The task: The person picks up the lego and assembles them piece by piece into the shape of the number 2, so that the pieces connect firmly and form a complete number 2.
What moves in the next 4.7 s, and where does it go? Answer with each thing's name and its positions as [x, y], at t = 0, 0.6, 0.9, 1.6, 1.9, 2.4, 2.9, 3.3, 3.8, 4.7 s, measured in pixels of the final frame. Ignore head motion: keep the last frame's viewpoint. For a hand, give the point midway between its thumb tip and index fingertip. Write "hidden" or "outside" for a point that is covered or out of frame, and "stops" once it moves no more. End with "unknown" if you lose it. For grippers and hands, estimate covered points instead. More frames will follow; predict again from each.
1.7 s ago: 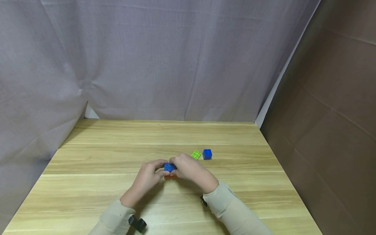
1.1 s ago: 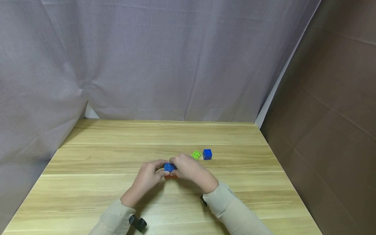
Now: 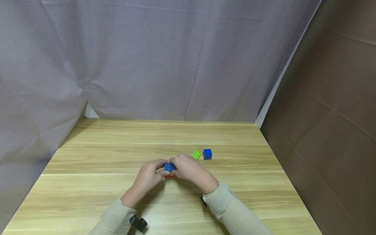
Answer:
right hand: [178, 170] [178, 170] [178, 169] [177, 166] [176, 166] [178, 168] [184, 166] [189, 165] [196, 160] [210, 151]

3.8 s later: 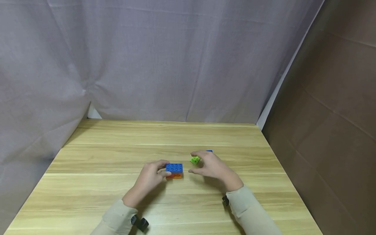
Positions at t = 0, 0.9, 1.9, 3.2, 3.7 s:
right hand: [197, 161] [211, 152] [214, 155] stops

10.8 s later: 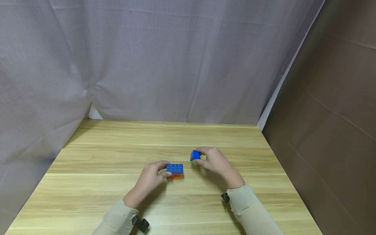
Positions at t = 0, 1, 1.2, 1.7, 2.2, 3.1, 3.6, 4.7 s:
small square blue lego brick: [196, 155] [186, 159] [186, 160] [183, 161] [180, 162] stops
right hand: [200, 156] [190, 161] [190, 161] [187, 162] [184, 163] stops

